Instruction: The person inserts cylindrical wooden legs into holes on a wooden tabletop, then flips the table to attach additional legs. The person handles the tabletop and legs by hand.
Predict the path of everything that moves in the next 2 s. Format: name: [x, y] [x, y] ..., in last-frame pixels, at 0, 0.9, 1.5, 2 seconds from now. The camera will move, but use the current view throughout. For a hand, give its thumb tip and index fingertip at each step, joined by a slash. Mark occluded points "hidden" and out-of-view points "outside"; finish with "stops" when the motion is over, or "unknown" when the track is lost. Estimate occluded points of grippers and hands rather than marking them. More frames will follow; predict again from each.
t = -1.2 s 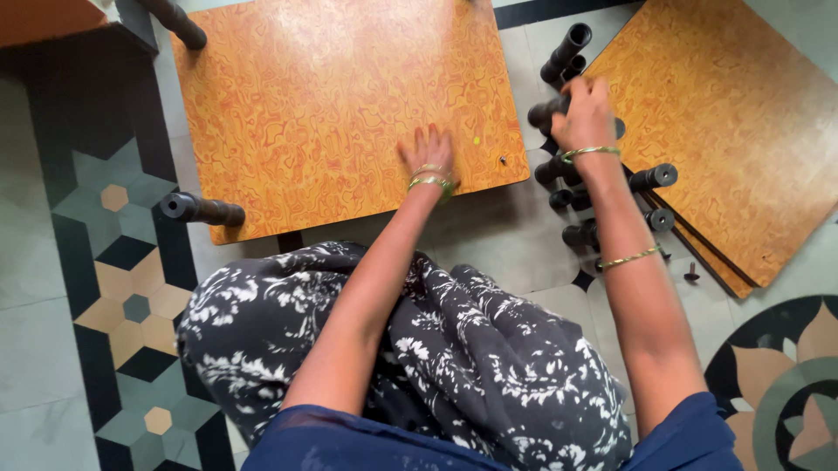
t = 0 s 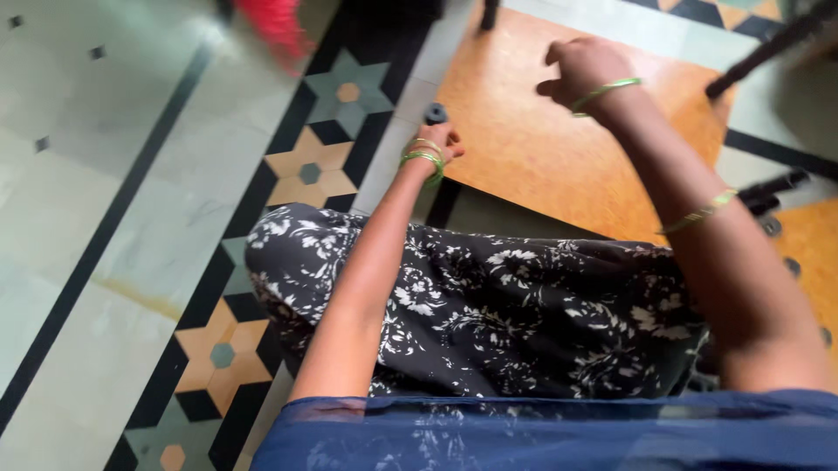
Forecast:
black cylindrical table leg: [436, 120] [420, 135] stops
left hand: [463, 153]/[456, 140] [438, 151]/[423, 135] stops
right hand: [542, 93]/[553, 64] [417, 142]/[418, 119] [428, 138]/[411, 118] [424, 137]/[412, 119]

